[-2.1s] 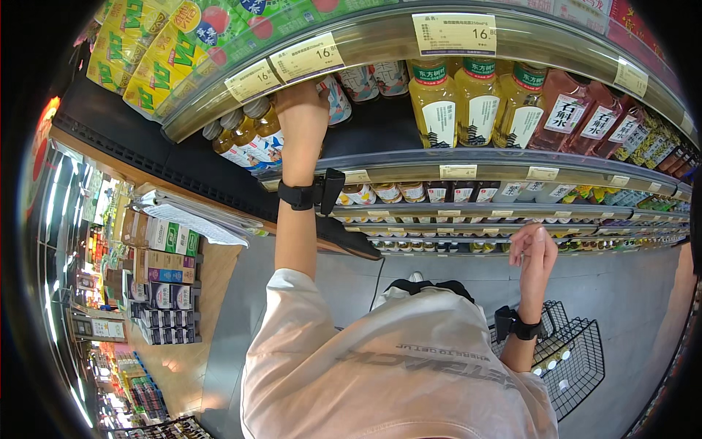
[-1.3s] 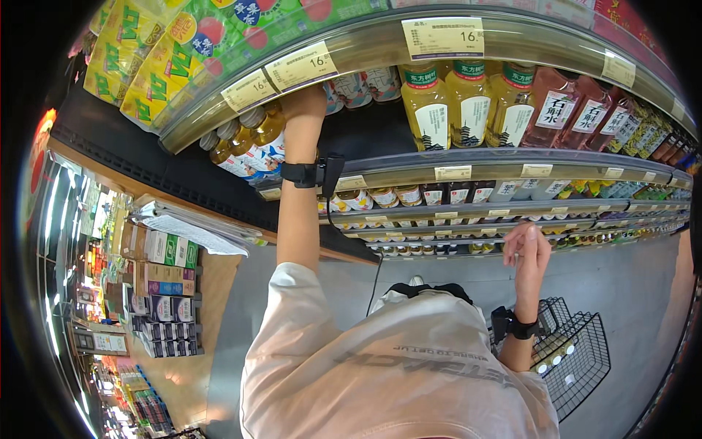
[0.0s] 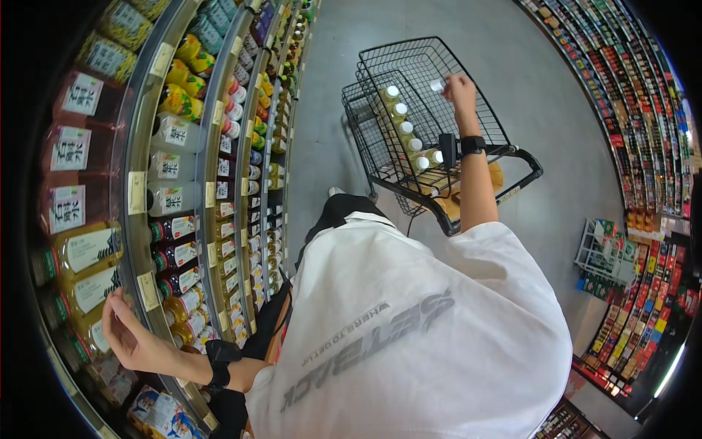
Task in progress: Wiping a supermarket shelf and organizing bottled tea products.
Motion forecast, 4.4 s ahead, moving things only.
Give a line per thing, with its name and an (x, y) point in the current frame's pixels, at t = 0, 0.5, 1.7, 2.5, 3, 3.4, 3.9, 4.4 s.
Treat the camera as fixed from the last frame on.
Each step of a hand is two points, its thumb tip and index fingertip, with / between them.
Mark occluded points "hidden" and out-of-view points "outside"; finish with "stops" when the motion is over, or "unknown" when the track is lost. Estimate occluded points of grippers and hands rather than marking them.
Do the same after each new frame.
pale tea bottle with white cap: (432, 160) (432, 157) (223, 290) (138, 374) (116, 339) (113, 333) (113, 335) (113, 341)
left hand: (116, 303)/(111, 297) (117, 286)/(112, 281) (262, 272)/(211, 221) (147, 378)/(128, 396) (117, 349)/(102, 362) (113, 343)/(104, 357) (113, 343)/(100, 358) (115, 347)/(101, 364)
right hand: (448, 77)/(442, 85) (424, 158)/(437, 154) (264, 230)/(237, 209) (191, 276)/(199, 260) (202, 247)/(215, 238) (203, 240)/(215, 237) (204, 224)/(218, 225) (226, 159)/(240, 167)

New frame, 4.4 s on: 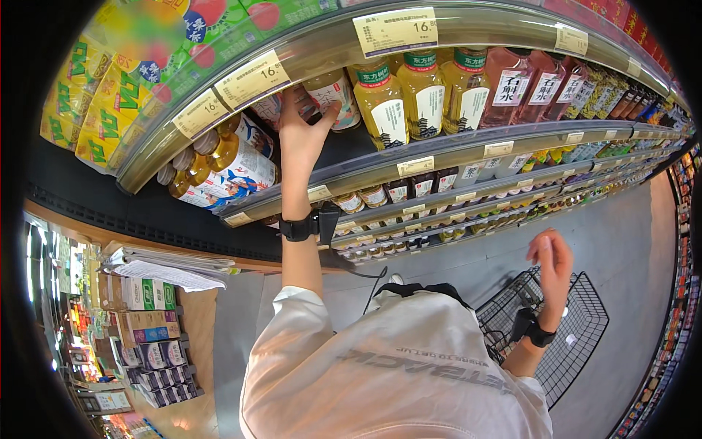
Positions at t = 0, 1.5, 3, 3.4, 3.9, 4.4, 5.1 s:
pale tea bottle with white cap: hidden (527, 353) (419, 226) (305, 142) (302, 118) (306, 111) (301, 112)
left hand: (339, 106)/(306, 78) (356, 104)/(363, 112) (404, 249)/(421, 205) (314, 165)/(286, 124) (303, 120)/(270, 96) (302, 110)/(281, 93) (303, 109)/(274, 94)
right hand: (546, 239)/(538, 248) (538, 349)/(540, 359) (489, 220)/(482, 214) (494, 209)/(483, 219) (508, 212)/(496, 223) (507, 209)/(495, 220) (513, 213)/(501, 224)

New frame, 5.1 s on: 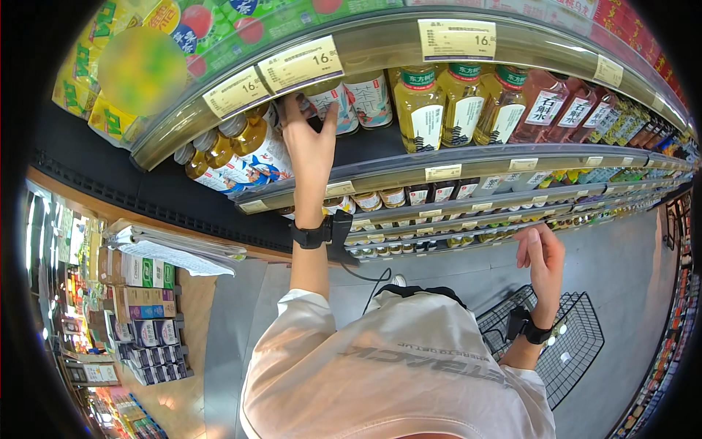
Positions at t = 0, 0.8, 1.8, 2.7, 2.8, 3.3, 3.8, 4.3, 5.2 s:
pale tea bottle with white cap: (504, 373) (504, 373) (546, 372) (577, 287) (563, 275) (481, 252) (334, 182) (315, 129) (297, 120)
left hand: (334, 104)/(304, 84) (338, 107)/(336, 105) (402, 117)/(405, 111) (524, 246)/(531, 232) (522, 269)/(545, 236) (480, 277)/(505, 222) (348, 201)/(347, 166) (338, 141)/(292, 109) (329, 125)/(292, 90)
right hand: (532, 231)/(519, 240) (553, 360)/(548, 366) (551, 372)/(545, 384) (596, 293)/(599, 302) (580, 279)/(589, 285) (536, 257)/(528, 251) (513, 224)/(499, 231) (508, 229)/(496, 236) (509, 226)/(497, 236)

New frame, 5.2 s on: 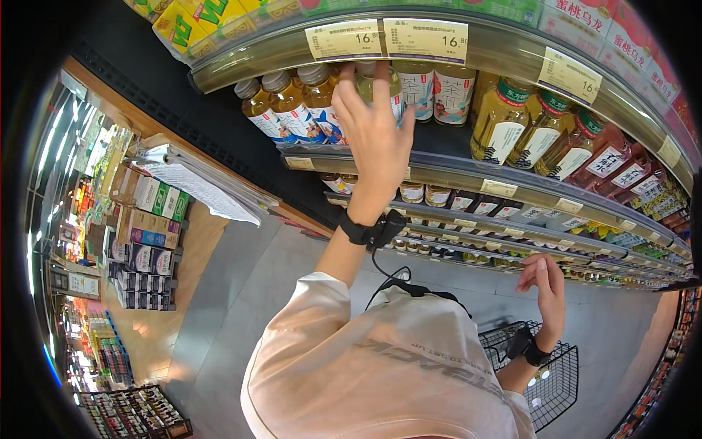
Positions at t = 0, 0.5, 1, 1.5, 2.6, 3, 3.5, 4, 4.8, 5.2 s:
pale tea bottle with white cap: (513, 384) (513, 384) (513, 384) (513, 384) (513, 384) (510, 382) (529, 398) (576, 363) (481, 233) (406, 131)
left hand: (404, 108)/(383, 62) (384, 107)/(381, 75) (385, 88)/(384, 53) (394, 98)/(397, 68) (548, 256)/(554, 255) (534, 242)/(539, 240) (529, 239)/(534, 237) (531, 264)/(540, 263) (464, 278)/(489, 217) (402, 136)/(372, 104)
right hand: (541, 259)/(526, 264) (535, 251)/(520, 258) (528, 245)/(513, 252) (534, 254)/(519, 259) (532, 405)/(527, 406) (507, 378)/(508, 385) (534, 398)/(531, 411) (578, 370)/(585, 371) (545, 302)/(540, 266) (557, 286)/(539, 269)

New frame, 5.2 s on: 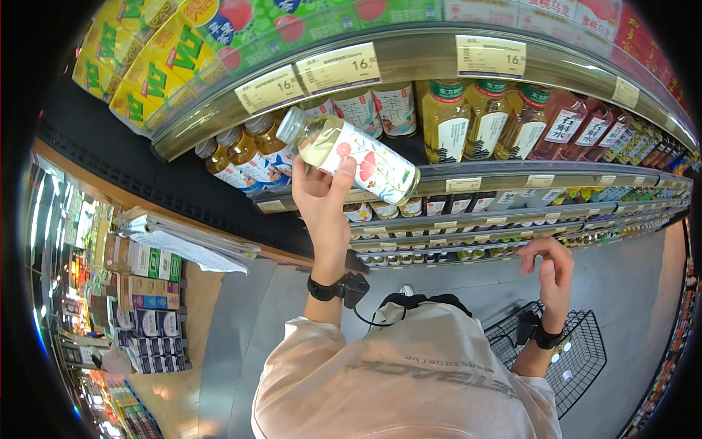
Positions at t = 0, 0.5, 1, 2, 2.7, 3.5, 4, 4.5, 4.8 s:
pale tea bottle with white cap: (353, 157) (369, 124) (397, 121) (402, 133) stops
pale tea bottle with white cap: hidden hidden hidden hidden (550, 357) (572, 367) (585, 318) (503, 261) (384, 218)
left hand: (350, 163)/(318, 139) (387, 136)/(340, 111) (414, 145)/(369, 102) (395, 148)/(370, 120) (337, 130)/(320, 123) (420, 152)/(419, 140) (534, 301)/(559, 269) (497, 283)/(515, 224) (397, 251)/(395, 202)
right hand: (543, 265)/(523, 253) (552, 266)/(533, 259) (553, 264)/(537, 262) (611, 297)/(598, 298) (542, 356)/(552, 357) (576, 370)/(573, 383) (596, 318)/(601, 323) (539, 250)/(533, 250) (530, 215)/(510, 230)

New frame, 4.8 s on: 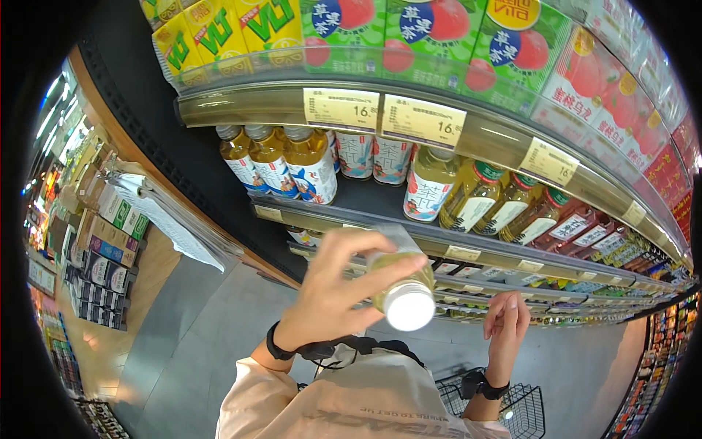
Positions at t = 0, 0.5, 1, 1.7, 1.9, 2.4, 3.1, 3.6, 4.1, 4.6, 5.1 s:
pale tea bottle with white cap: (399, 274) (377, 185) (383, 181) stops
pale tea bottle with white cap: (502, 410) (502, 410) (502, 410) (502, 410) (502, 410) (502, 410) (502, 410) (503, 415) (532, 420) (529, 362) (474, 320)
left hand: (394, 304)/(413, 261) (383, 212)/(367, 157) (392, 197)/(368, 144) (391, 205)/(360, 151) (373, 206)/(340, 167) (492, 426)/(519, 407) (517, 410)/(532, 415) (515, 359)/(543, 354) (514, 350)/(541, 347) (497, 372)/(535, 342) (457, 333)/(489, 292)
right hand: (514, 296)/(492, 305) (514, 304)/(495, 316) (522, 312)/(503, 322) (526, 317)/(508, 326) (532, 330)/(515, 338) (559, 390)/(553, 387) (495, 415)/(504, 418) (498, 411)/(502, 419) (535, 430)/(525, 433) (541, 363)/(539, 381) (505, 302)/(495, 322)

